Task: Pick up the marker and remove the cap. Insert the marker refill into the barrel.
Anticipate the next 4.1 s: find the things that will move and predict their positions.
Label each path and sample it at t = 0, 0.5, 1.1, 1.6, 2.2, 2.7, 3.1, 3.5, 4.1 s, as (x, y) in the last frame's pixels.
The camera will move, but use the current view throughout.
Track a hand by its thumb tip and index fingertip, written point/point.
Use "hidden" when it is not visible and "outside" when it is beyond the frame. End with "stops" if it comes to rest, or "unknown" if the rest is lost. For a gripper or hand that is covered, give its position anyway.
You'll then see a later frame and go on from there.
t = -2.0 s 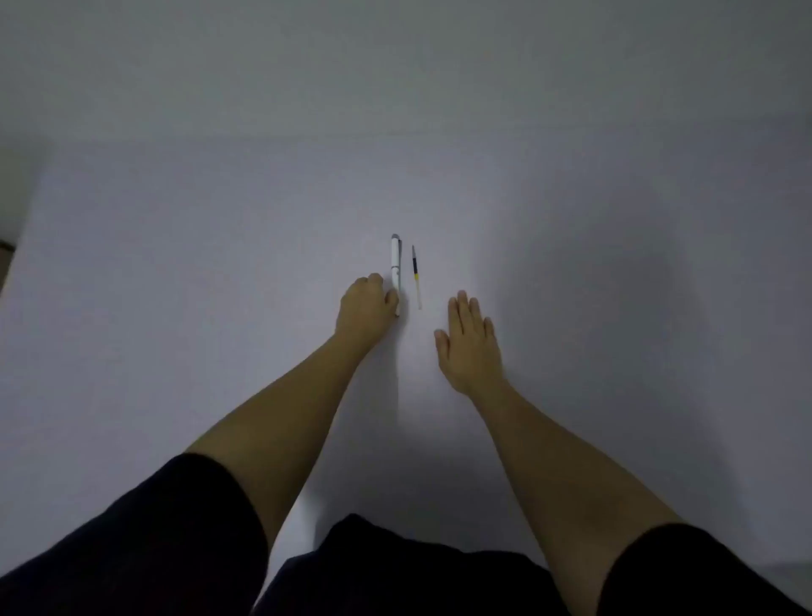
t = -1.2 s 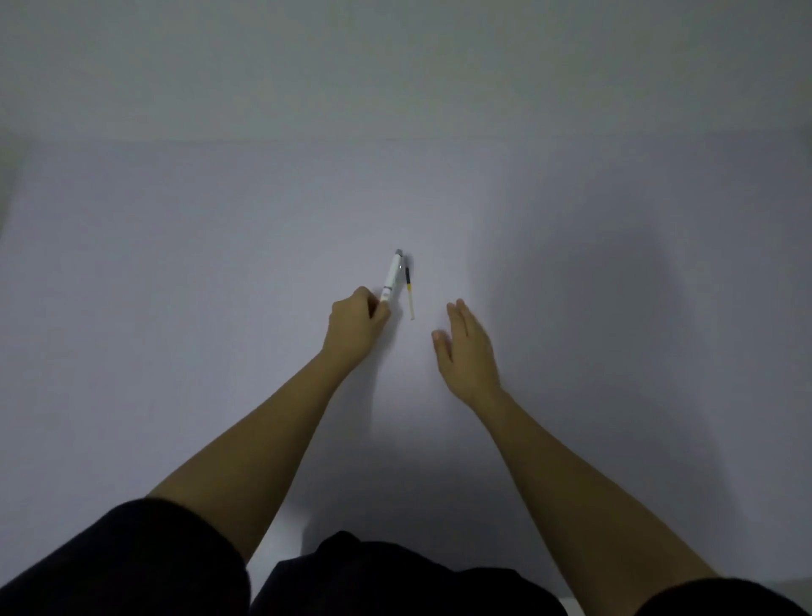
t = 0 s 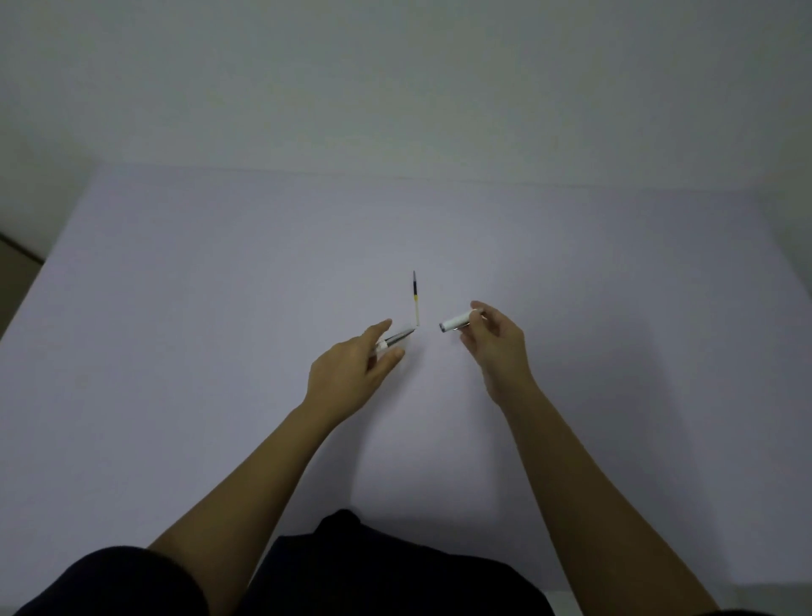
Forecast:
white marker barrel: (373, 351) (371, 334) (374, 329) (401, 321) (399, 319) (405, 311) (407, 303) (410, 301) (406, 294)
white marker cap with clip: (459, 320) (441, 351) stops
silver marker tip section: (400, 335) (394, 318) (395, 307) (428, 321) (431, 313) (428, 310) (443, 296) (447, 295) (433, 289)
left hand: (401, 343)/(391, 314) (387, 322)/(386, 316) (387, 322)/(381, 337) (406, 321)/(405, 315) (403, 319)/(401, 325) (398, 306)/(398, 314) (405, 303)/(401, 303) (408, 302)/(403, 301) (403, 296)/(400, 295)
right hand: (472, 315)/(467, 308) (450, 339)/(451, 333) (457, 324)/(456, 322) (426, 314)/(426, 337) (432, 307)/(430, 310) (431, 306)/(427, 305) (428, 304)/(429, 296) (428, 303)/(431, 293) (431, 289)/(427, 287)

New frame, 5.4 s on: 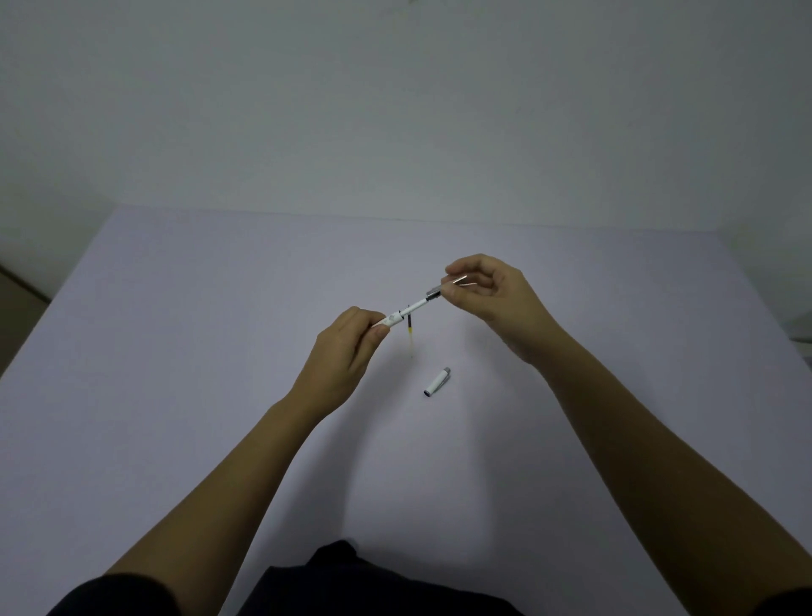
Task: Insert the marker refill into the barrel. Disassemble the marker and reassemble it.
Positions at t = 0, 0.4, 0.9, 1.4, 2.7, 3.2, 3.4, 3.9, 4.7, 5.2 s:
white marker barrel: (387, 321) (382, 325) (375, 318) (380, 321) (378, 300) (376, 298) (366, 296) (368, 300) (396, 284) (395, 281)
silver marker tip section: (444, 287) (460, 311) (443, 389) stops
black and yellow refill: (410, 330) (410, 330) (410, 330) (410, 330) (410, 330) (410, 330) (406, 328) (411, 274) (417, 269) (415, 263)
white refill with black tip: (414, 306) (401, 302) (392, 291) (398, 295) (424, 319) (421, 326) stops
left hand: (380, 323)/(386, 331) (375, 327)/(387, 334) (369, 319)/(380, 329) (373, 323)/(382, 334) (380, 297)/(381, 305) (379, 297)/(379, 305) (369, 296)/(369, 304) (367, 298)/(370, 304) (395, 281)/(401, 282) (392, 279)/(397, 278)
right hand: (442, 289)/(444, 274) (462, 303)/(463, 292) (444, 383)/(457, 379) (448, 378)/(461, 378) (425, 312)/(431, 316) (403, 315)/(412, 313) (409, 317)/(411, 314) (416, 265)/(418, 262) (423, 265)/(420, 258) (461, 362)/(465, 362)

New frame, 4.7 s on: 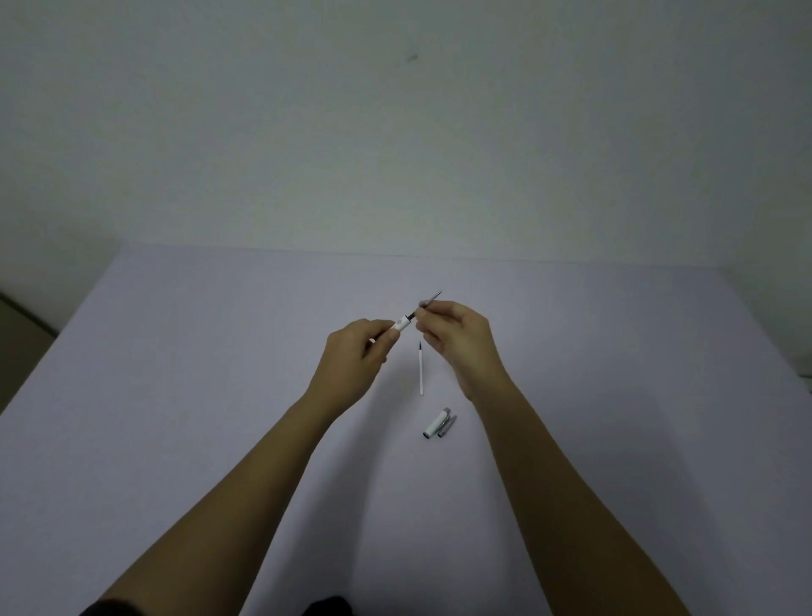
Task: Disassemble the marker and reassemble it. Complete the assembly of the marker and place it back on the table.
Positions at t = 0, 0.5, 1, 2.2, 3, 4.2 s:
white marker barrel: (393, 329) (393, 326) (386, 328) (392, 341) stops
silver marker tip section: (447, 427) (447, 427) (457, 434) (438, 311) (416, 345) (427, 338)
left hand: (393, 326)/(398, 326) (390, 324)/(395, 323) (381, 327)/(386, 326) (394, 340)/(399, 342) (386, 347)/(394, 343) (383, 346)/(392, 344)
right hand: (420, 311)/(417, 304) (461, 404)/(465, 403) (461, 421)/(468, 418) (448, 303)/(452, 297) (420, 331)/(425, 349) (426, 340)/(425, 329)

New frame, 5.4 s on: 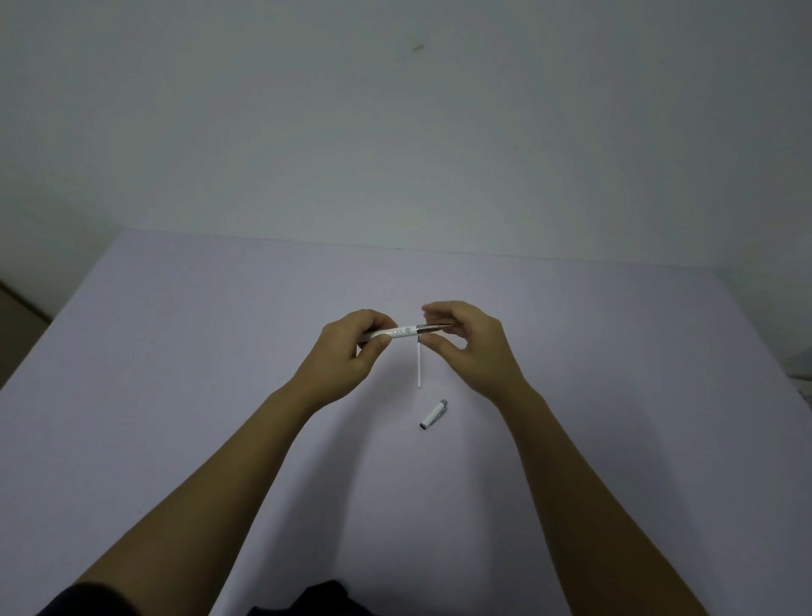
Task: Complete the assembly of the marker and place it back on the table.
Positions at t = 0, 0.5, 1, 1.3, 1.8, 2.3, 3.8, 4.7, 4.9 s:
white marker barrel: (391, 333) (392, 334) (393, 335) (393, 336) (393, 335) (388, 331) (366, 339) (370, 331) (368, 333)
white marker cap with clip: (434, 414) (434, 414) (434, 414) (434, 414) (434, 414) (434, 414) (433, 333) (413, 318) (410, 320)
silver marker tip section: (434, 328) (433, 328) (435, 330) (434, 332) (437, 332) (429, 324) (401, 333) hidden hidden
left hand: (387, 332)/(397, 330) (387, 333)/(396, 331) (388, 333)/(397, 332) (390, 336)/(398, 332) (388, 336)/(397, 330) (380, 332)/(390, 327) (358, 339)/(366, 335) stops
right hand: (426, 332)/(422, 318) (427, 331)/(423, 319) (425, 338)/(423, 312) (430, 332)/(425, 329) (428, 337)/(427, 320) (432, 327)/(433, 301) (434, 339)/(434, 333) (423, 318)/(418, 307) (419, 320)/(413, 309)

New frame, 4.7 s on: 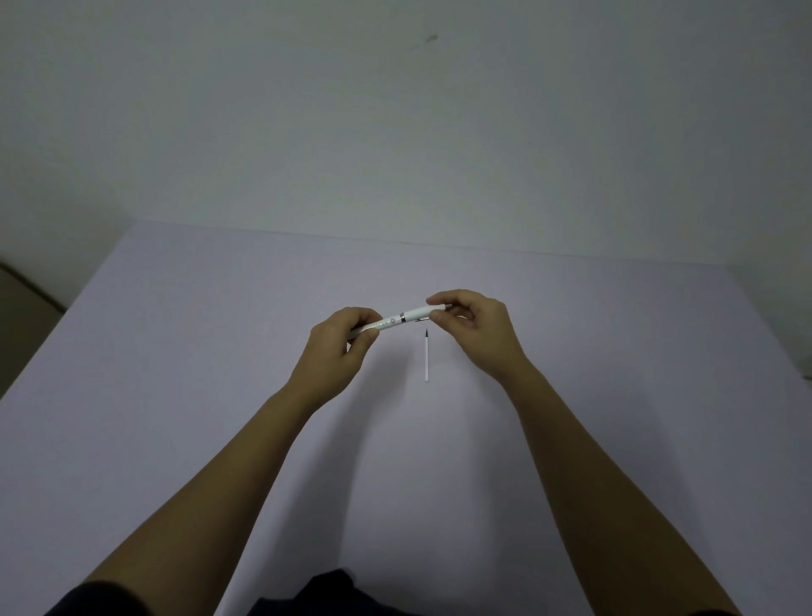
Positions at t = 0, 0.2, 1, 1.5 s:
white marker barrel: (379, 325) (377, 326) (389, 350) (398, 356)
white marker cap with clip: (424, 312) (421, 314) (398, 319) (404, 328)
left hand: (372, 325)/(379, 320) (370, 327)/(377, 323) (388, 356)/(380, 373) (398, 361)/(393, 370)
right hand: (433, 313)/(428, 302) (429, 314)/(422, 304) (440, 363)/(449, 344) (445, 372)/(453, 352)

